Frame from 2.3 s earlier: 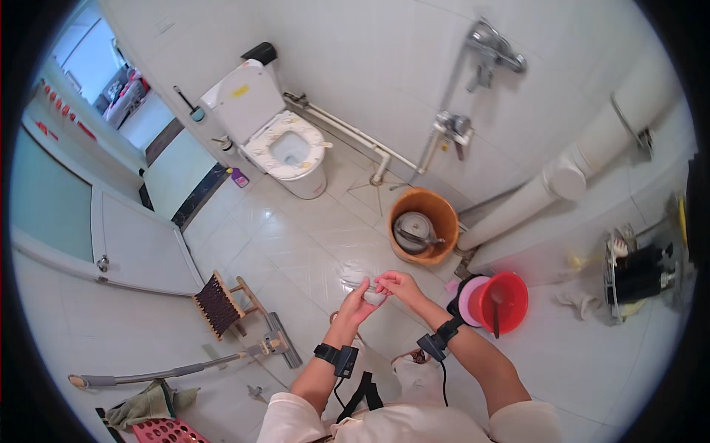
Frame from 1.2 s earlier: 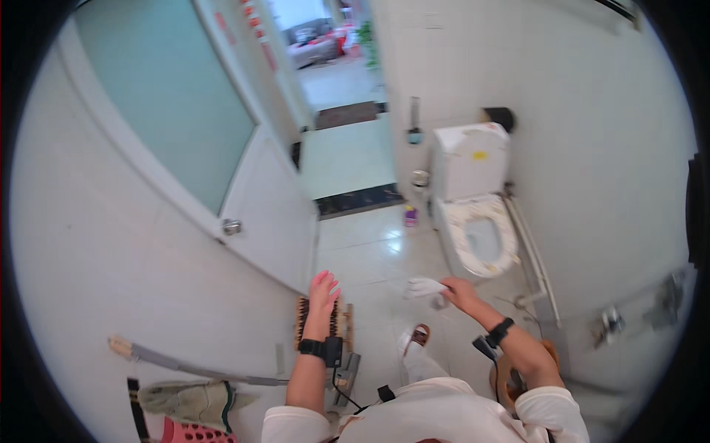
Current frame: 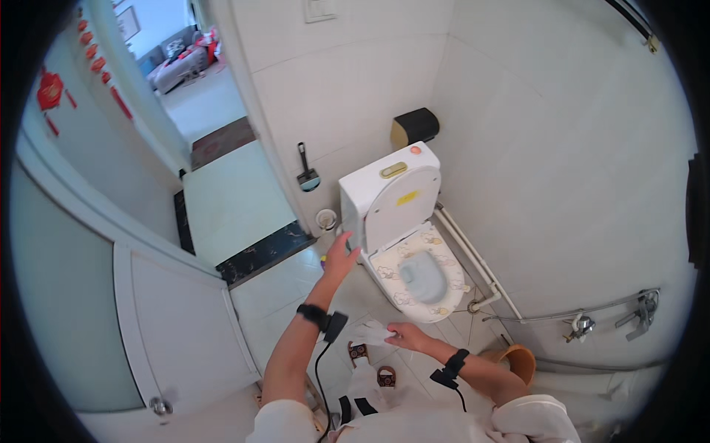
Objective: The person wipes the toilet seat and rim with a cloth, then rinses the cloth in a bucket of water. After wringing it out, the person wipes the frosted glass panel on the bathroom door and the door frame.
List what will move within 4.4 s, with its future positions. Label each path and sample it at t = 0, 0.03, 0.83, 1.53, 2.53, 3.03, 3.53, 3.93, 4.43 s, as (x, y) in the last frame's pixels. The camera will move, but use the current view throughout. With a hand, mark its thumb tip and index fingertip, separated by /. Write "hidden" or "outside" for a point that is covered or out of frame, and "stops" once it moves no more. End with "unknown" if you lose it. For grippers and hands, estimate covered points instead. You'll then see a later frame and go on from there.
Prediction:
gray-white cleaning cloth: (372, 333) (373, 331) (487, 303) (437, 278) (399, 274) (379, 267) (390, 260) (412, 303) (398, 282)
white toilet lid: (402, 206) (402, 205) (430, 261) (409, 269) stops
left hand: (357, 251)/(347, 234) (365, 242)/(356, 223) (423, 316)/(435, 299) (403, 332)/(410, 322) (367, 313)/(365, 301) (357, 320)/(354, 309) (350, 326)/(347, 318) (346, 324)/(344, 316) (359, 326)/(358, 319)
right hand: (385, 341)/(390, 333) (387, 340)/(392, 332) (491, 314)/(493, 313) (428, 295)/(437, 278) (402, 289)/(394, 279) (379, 281)/(372, 271) (391, 270)/(383, 260) (412, 315)/(408, 305) (401, 298)/(394, 284)

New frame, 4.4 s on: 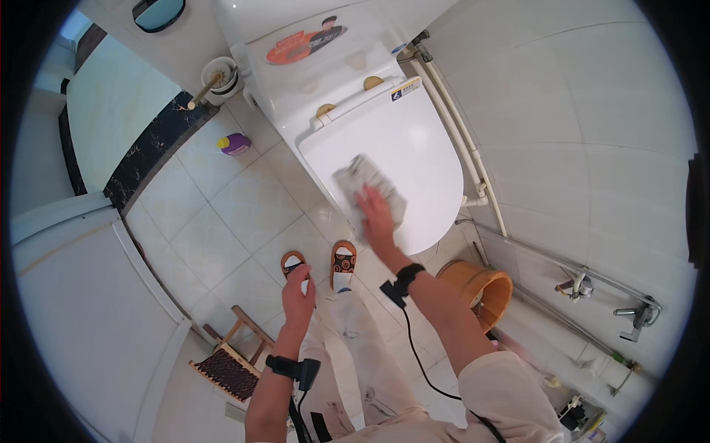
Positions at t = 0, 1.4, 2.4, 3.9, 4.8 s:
gray-white cleaning cloth: (369, 190) (402, 71) (422, 123) (437, 302) (430, 299)
white toilet lid: (387, 166) (387, 166) (387, 166) (397, 172) (366, 28)
left hand: (310, 281)/(307, 268) (291, 278)/(289, 269) (320, 257)/(320, 246) (394, 249)/(416, 242) (275, 7)/outside
right hand: (374, 218)/(362, 196) (409, 78)/(402, 74) (409, 124)/(419, 110) (443, 314)/(441, 308) (438, 308)/(435, 302)

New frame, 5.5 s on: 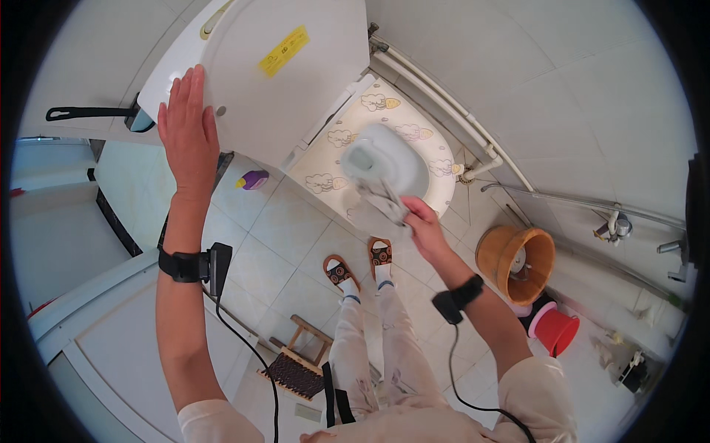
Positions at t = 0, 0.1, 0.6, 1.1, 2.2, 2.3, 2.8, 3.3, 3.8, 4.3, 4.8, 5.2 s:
gray-white cleaning cloth: (382, 202) (348, 180) (321, 168) (403, 108) (400, 108) (399, 108) (394, 108) (435, 192) (313, 162) (359, 144) (356, 138) (356, 150)
white toilet lid: (286, 72) (285, 72) (278, 76) (268, 81) stops
left hand: (204, 108)/(202, 70) (204, 108)/(203, 70) (204, 106)/(204, 70) (348, 177)/(348, 167) (359, 152)/(360, 153) (363, 159)/(365, 160) (373, 166)/(374, 168) (388, 207)/(381, 186) (304, 203)/(294, 185) (330, 202)/(316, 171) stops
right hand: (403, 219)/(397, 201) (371, 202)/(366, 181) (334, 185)/(317, 172) (408, 115)/(410, 99) (405, 116)/(407, 100) (405, 116)/(407, 100) (405, 119)/(399, 102) (440, 206)/(434, 186) (324, 184)/(315, 163) (358, 142)/(367, 136) (349, 143)/(359, 134) (349, 148)/(356, 143)

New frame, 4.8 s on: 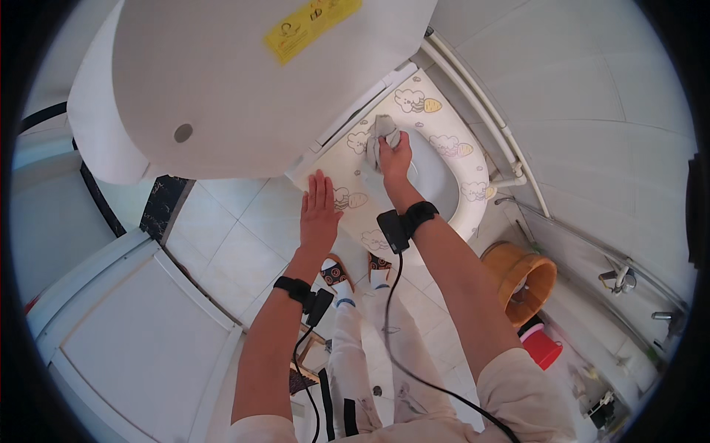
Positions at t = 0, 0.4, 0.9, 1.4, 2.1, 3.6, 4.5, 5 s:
gray-white cleaning cloth: (379, 137) (376, 151) (379, 143) (382, 134) (378, 112) (377, 154) (360, 129) (472, 137)
right hand: (370, 142)/(383, 133) (369, 148)/(377, 142) (370, 141)/(380, 136) (374, 138)/(387, 129) (385, 132)/(378, 110) (381, 140)/(385, 141) (377, 138)/(370, 119) (470, 138)/(475, 121)

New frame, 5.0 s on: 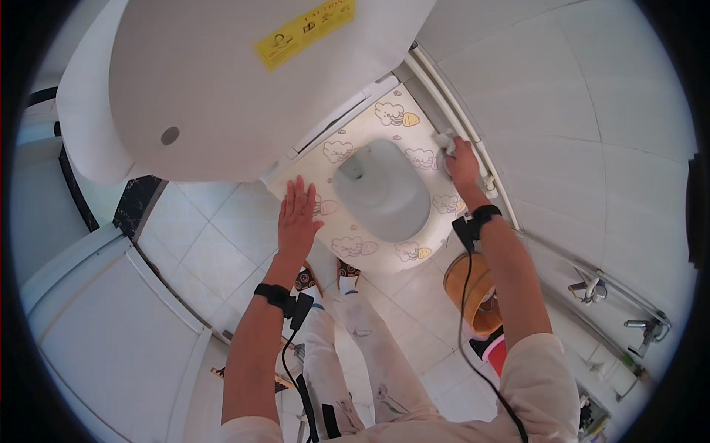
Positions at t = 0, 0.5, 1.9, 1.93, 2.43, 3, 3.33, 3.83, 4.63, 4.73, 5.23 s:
gray-white cleaning cloth: (446, 151) (324, 166) (440, 313) (438, 315) (435, 305) (417, 241) (372, 244) (375, 247) (365, 233) (376, 242) (359, 228)
left hand: (321, 224)/(313, 184) (320, 222)/(313, 183) outside outside outside (281, 260)/(278, 228) (329, 253)/(336, 225) (328, 251)/(336, 225) (330, 252)/(338, 226) (330, 252)/(338, 227) (338, 239)/(348, 225)
right hand: (444, 152)/(450, 135) (331, 170)/(334, 147) (440, 322)/(443, 308) (439, 322)/(442, 308) (435, 309)/(440, 294) (415, 248)/(419, 231) (376, 257)/(375, 239) (374, 253)/(371, 234) (371, 238)/(362, 224) (382, 246)/(372, 235) (365, 237)/(355, 224)

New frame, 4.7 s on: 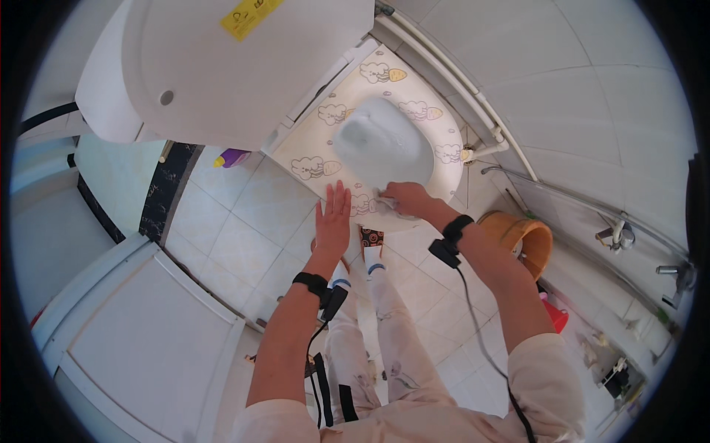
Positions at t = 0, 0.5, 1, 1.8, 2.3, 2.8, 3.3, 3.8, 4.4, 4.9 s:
gray-white cleaning cloth: (387, 202) (368, 190) (366, 193) (424, 201) (422, 202) (457, 168) (435, 194) (411, 217) (465, 171) (396, 178)
left hand: (342, 216)/(345, 190) (349, 203)/(357, 188) (348, 206)/(355, 189) (352, 193)/(357, 188) (351, 194)/(357, 187) (353, 195)/(357, 188) (352, 203)/(358, 189) (370, 224)/(382, 197) (399, 234)/(404, 194) (388, 178)/(381, 168)
right hand: (393, 205)/(383, 196) (375, 197)/(363, 186) (373, 201)/(361, 187) (424, 215)/(414, 206) (423, 216)/(414, 206) (457, 182)/(451, 171) (434, 205)/(425, 193) (409, 236)/(401, 226) (470, 190)/(467, 165) (401, 191)/(410, 148)

